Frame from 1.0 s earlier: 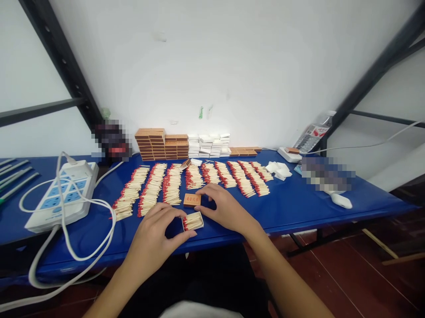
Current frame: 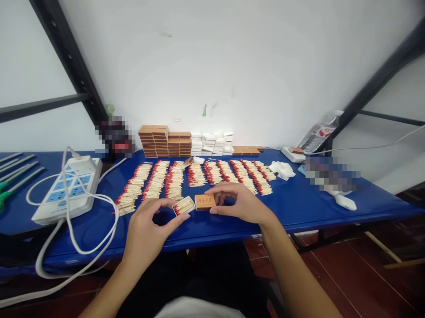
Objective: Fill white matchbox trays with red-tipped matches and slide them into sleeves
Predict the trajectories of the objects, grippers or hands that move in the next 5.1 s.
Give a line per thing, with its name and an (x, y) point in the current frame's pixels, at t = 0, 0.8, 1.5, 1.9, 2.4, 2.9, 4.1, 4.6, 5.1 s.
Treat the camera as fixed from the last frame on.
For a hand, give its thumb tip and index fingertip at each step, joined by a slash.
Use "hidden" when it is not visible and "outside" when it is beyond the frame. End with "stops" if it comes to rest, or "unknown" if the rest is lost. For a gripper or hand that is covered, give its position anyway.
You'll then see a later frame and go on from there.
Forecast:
orange matchbox sleeve: (205, 202) (204, 201) (205, 204) (204, 202) (205, 202) (199, 206) (209, 194) (261, 145) (261, 148)
left hand: (187, 212)/(175, 206) (188, 217)/(177, 209) (186, 218)/(179, 211) (184, 216)/(186, 205) (185, 219)/(190, 208) (184, 217)/(187, 206) (182, 218)/(184, 204) (183, 218)/(186, 212) (184, 218)/(187, 213)
right hand: (209, 212)/(205, 195) (209, 207)/(205, 193) (211, 211)/(207, 194) (210, 209)/(206, 194) (210, 212)/(207, 193) (206, 217)/(202, 198) (215, 197)/(208, 185) (253, 144)/(256, 145) unknown

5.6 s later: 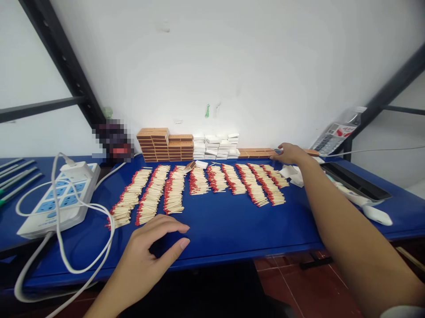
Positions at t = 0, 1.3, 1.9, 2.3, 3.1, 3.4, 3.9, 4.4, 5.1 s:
white matchbox tray: hidden hidden (289, 148) (293, 164) (221, 226) (218, 229) (219, 231) (219, 227) (218, 223)
red-tipped match: hidden hidden hidden hidden hidden hidden hidden (264, 206) (219, 227)
left hand: (185, 237)/(189, 232) (185, 239)/(187, 242) (185, 240)/(187, 242) (186, 238)/(187, 242) (192, 242)/(194, 223) (199, 256)/(206, 225) (213, 240)/(224, 216) (219, 242)/(217, 218) (210, 230)/(214, 221)
right hand: (270, 158)/(277, 150) (283, 164)/(286, 165) (289, 149)/(287, 147) (292, 167)/(292, 168) (235, 211)/(234, 212) (260, 200)/(260, 203) (267, 204)/(269, 209) (266, 203)/(267, 209) (224, 224)/(224, 228)

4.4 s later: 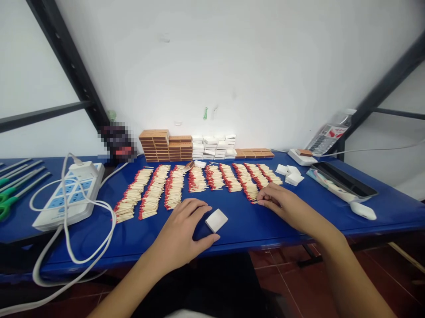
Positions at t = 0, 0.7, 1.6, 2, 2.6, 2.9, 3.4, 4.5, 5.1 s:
red-tipped match: (258, 202) (216, 221) hidden hidden hidden hidden hidden hidden hidden
red-tipped match: hidden hidden hidden hidden (257, 200) (257, 200) (222, 220) hidden hidden
red-tipped match: hidden hidden hidden hidden hidden hidden hidden (257, 199) (217, 220)
left hand: (216, 234)/(214, 213) (208, 224)/(211, 215) (209, 226)/(211, 217) stops
right hand: (260, 200)/(260, 205) (220, 218)/(220, 222) (259, 197)/(259, 200) (259, 198)/(257, 202) (257, 197)/(255, 201) (257, 197)/(257, 202) (226, 215)/(225, 219) (258, 197)/(257, 200) (219, 218)/(216, 221)

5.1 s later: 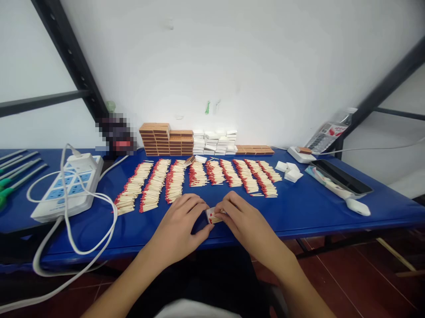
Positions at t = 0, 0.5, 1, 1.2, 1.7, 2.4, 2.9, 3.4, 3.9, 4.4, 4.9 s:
red-tipped match: hidden hidden hidden (255, 195) (225, 211) hidden hidden hidden hidden hidden hidden
right hand: (220, 212)/(217, 215) (261, 194)/(259, 194) (258, 192)/(257, 196) (254, 193)/(254, 197) (224, 208)/(222, 212) (257, 190)/(256, 193) (256, 193)/(256, 196) (254, 193)/(253, 194) stops

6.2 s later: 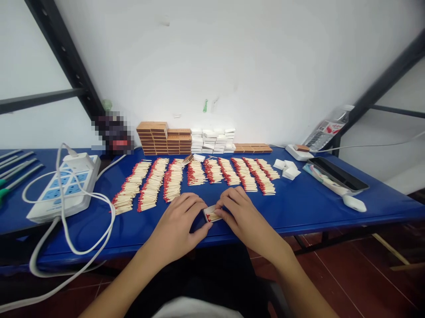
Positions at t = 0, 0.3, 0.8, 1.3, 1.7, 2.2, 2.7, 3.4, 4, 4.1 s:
right hand: (217, 208)/(215, 212) (232, 198)/(230, 202) (254, 191)/(252, 192) (252, 191)/(253, 194) (218, 210)/(216, 214) (256, 190)/(252, 191) (254, 190)/(254, 194) (230, 201)/(226, 203) (254, 189)/(250, 190) (254, 189)/(252, 192)

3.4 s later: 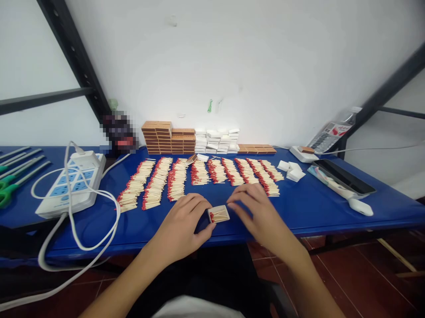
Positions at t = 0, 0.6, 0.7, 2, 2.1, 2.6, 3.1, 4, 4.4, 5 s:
right hand: (234, 201)/(230, 203) (257, 190)/(254, 191) (257, 190)/(256, 192) (257, 190)/(255, 191) (256, 190)/(255, 192) (231, 204)/(230, 207) (238, 201)/(237, 204) (257, 190)/(258, 194) (258, 191)/(258, 194) (224, 210)/(222, 214)

